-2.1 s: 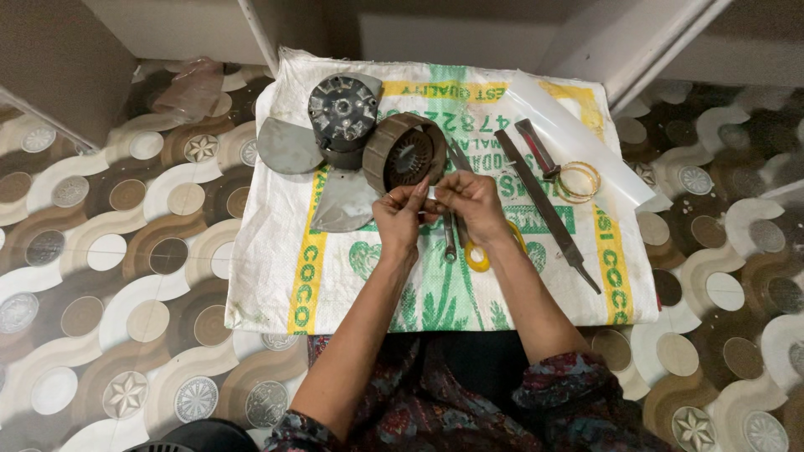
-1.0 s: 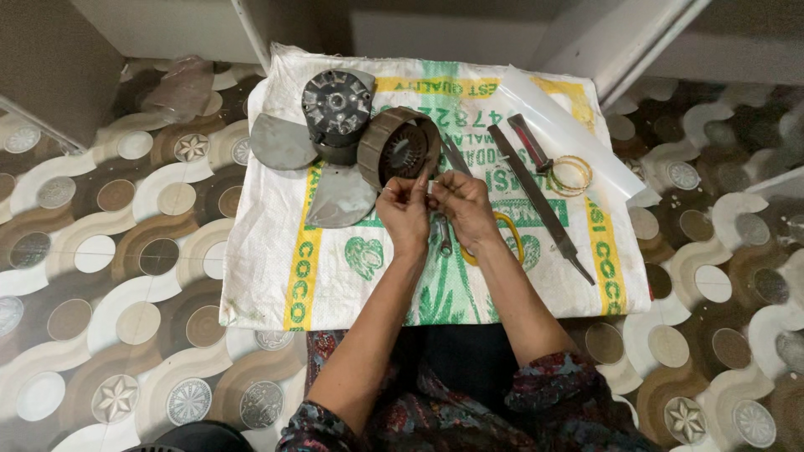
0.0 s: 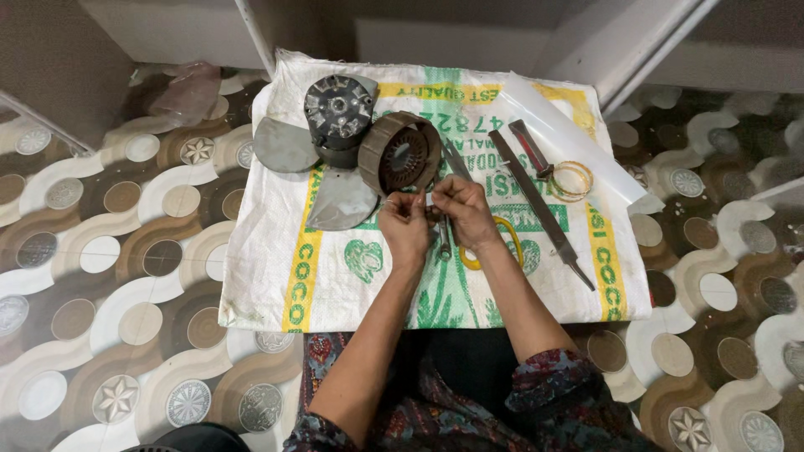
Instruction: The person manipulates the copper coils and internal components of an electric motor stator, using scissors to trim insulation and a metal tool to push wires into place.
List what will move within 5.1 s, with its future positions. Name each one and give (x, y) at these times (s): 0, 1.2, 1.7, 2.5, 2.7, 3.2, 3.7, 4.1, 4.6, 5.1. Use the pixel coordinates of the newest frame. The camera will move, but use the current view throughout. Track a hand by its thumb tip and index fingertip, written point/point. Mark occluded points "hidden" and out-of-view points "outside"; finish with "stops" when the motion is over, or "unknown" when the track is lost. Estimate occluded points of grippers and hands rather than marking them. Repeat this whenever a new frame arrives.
long flat metal file: (536, 202) (536, 202) (536, 202) (536, 202) (536, 202) (536, 206) (513, 219) (474, 160) (455, 189) (455, 180)
steel ring wrench: (442, 216) (442, 216) (443, 201) (432, 195) stops
small white insulation strip: (428, 198) (418, 216) (421, 211) (420, 210) (419, 210) (420, 212) (419, 212) hidden hidden hidden
left hand: (422, 192)/(422, 203) (408, 213)/(403, 218) (423, 241)/(419, 221) stops
right hand: (435, 196)/(437, 195) (458, 204)/(468, 191) (438, 201)/(441, 195) (449, 201)/(455, 186) (441, 193)/(462, 176) (486, 162)/(522, 147) (489, 189)/(480, 169) (467, 130)/(465, 109) (441, 160)/(416, 146) (468, 190)/(424, 173)

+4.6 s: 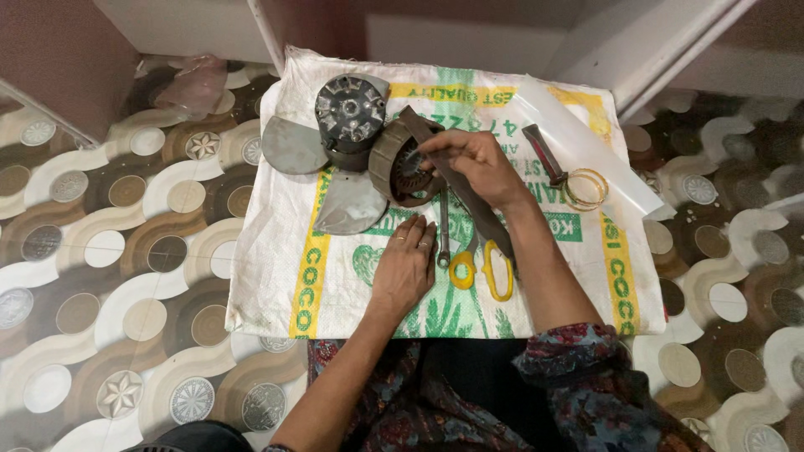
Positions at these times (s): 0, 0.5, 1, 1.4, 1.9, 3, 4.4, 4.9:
long flat metal file: (467, 197) (467, 188) (492, 229) (571, 109) (506, 125) (522, 124) (513, 123) (499, 124)
left hand: (434, 250)/(431, 224) (433, 251)/(430, 223) (433, 248)/(430, 222) (429, 252)/(435, 217) (422, 236)/(428, 226) (433, 253)/(439, 220) (441, 251)/(444, 223) (441, 251)/(441, 223)
right hand: (452, 165)/(427, 150) (479, 196)/(435, 178) (468, 193)/(462, 177) (520, 133)/(505, 144) (465, 164)/(469, 169) (469, 182)/(475, 173) (462, 190)/(474, 171) (455, 192)/(464, 178)

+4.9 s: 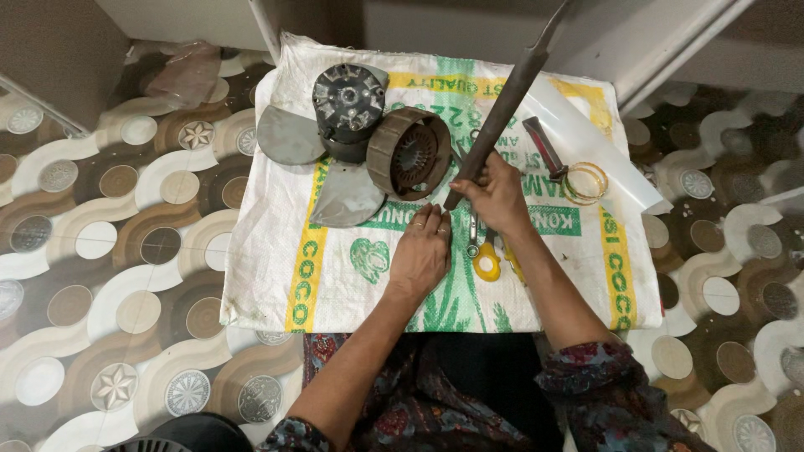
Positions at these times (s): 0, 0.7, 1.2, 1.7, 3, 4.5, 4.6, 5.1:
long flat metal file: (502, 113) (498, 128) (499, 114) (526, 121) (547, 115) (485, 105) (507, 107) (505, 105)
left hand: (441, 240)/(442, 213) (442, 245)/(441, 223) (443, 242)/(443, 218) (445, 240)/(444, 218) (442, 241)/(444, 213) (428, 252)/(441, 217) (435, 249)/(440, 213) (442, 230)/(437, 205)
right hand: (457, 182)/(466, 168) (455, 195)/(460, 190) (453, 182)/(460, 168) (459, 191)/(464, 183) stops

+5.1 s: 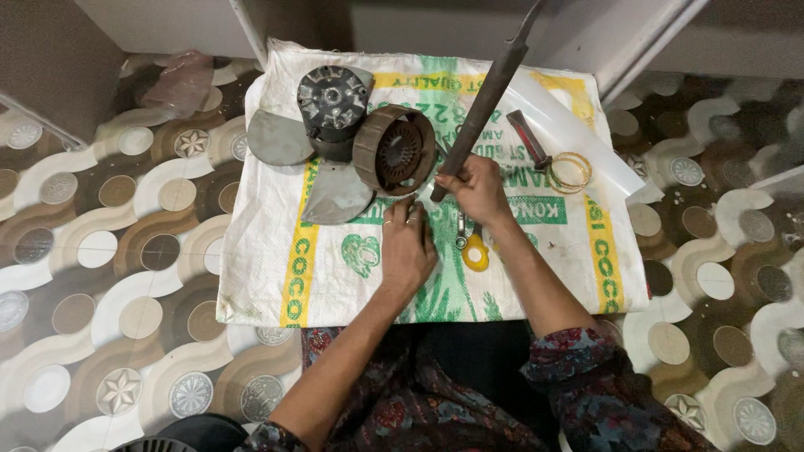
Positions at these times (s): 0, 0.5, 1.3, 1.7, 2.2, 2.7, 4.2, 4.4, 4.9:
long flat metal file: (485, 103) (483, 101) (453, 104) (462, 105) (461, 108) (497, 103) (482, 138) stops
yellow-handled scissors: (477, 229) (477, 229) (477, 229) (477, 229) (477, 229) (477, 229) (478, 216) (484, 206) (463, 209)
small white insulation strip: (423, 198) (421, 193) (419, 194) (423, 194) (421, 195) (433, 194) (411, 204) (403, 207) (403, 204)
left hand: (427, 227)/(422, 203) (416, 244)/(420, 206) (424, 238)/(423, 208) (430, 244)/(425, 214) (426, 243)/(422, 211) (423, 221)/(437, 200) (411, 202)/(411, 209) (406, 208)/(405, 209) (408, 217)/(401, 212)
right hand: (439, 178)/(443, 177) (435, 175)/(441, 176) (430, 186)/(446, 190) (433, 175)/(438, 173) (433, 188)/(439, 186) (492, 176)/(505, 172) (476, 214)/(487, 164) (484, 210)/(492, 167) (451, 210)/(446, 195)

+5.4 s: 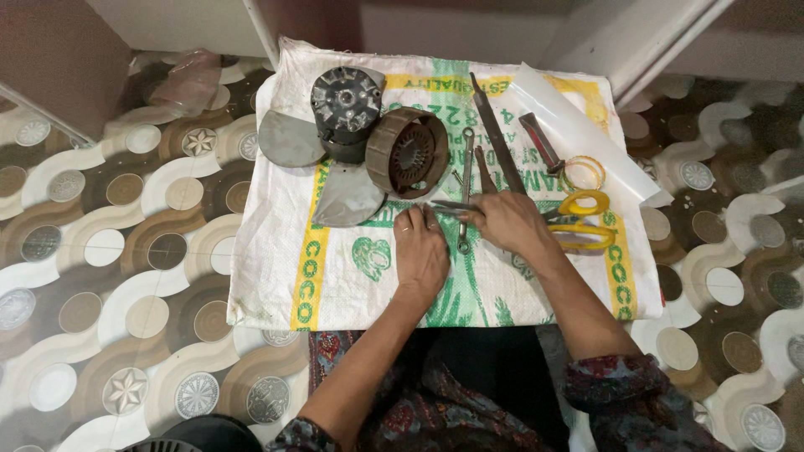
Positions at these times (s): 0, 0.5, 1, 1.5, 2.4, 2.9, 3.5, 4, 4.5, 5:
yellow-handled scissors: (528, 218) (535, 219) (533, 225) (532, 222) (536, 209) (537, 211) (542, 225) (521, 226) (527, 225) (527, 239)
small white insulation strip: (423, 203) (428, 198) (431, 200) stops
left hand: (434, 236)/(421, 205) (429, 239)/(422, 203) (431, 241)/(425, 205) (435, 243)/(428, 207) (445, 247)/(439, 208) stops
right hand: (464, 212)/(473, 210) (484, 209)/(483, 211) (462, 209)/(478, 211) (473, 205)/(482, 208) (457, 205)/(465, 206) (458, 206)/(468, 209) (474, 212)/(483, 213) (454, 211)/(465, 215) (468, 218)/(469, 217) (470, 216)/(471, 217)

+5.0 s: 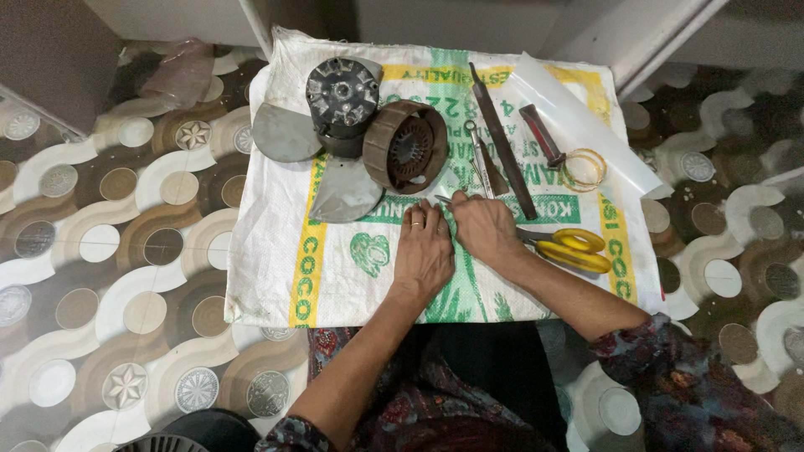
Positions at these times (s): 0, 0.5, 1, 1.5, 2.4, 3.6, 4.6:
left hand: (445, 239)/(435, 207) (445, 241)/(435, 212) (446, 240)/(435, 209) (438, 235)/(430, 202) (437, 227)/(436, 194) (431, 239)/(419, 189) (450, 234)/(429, 204)

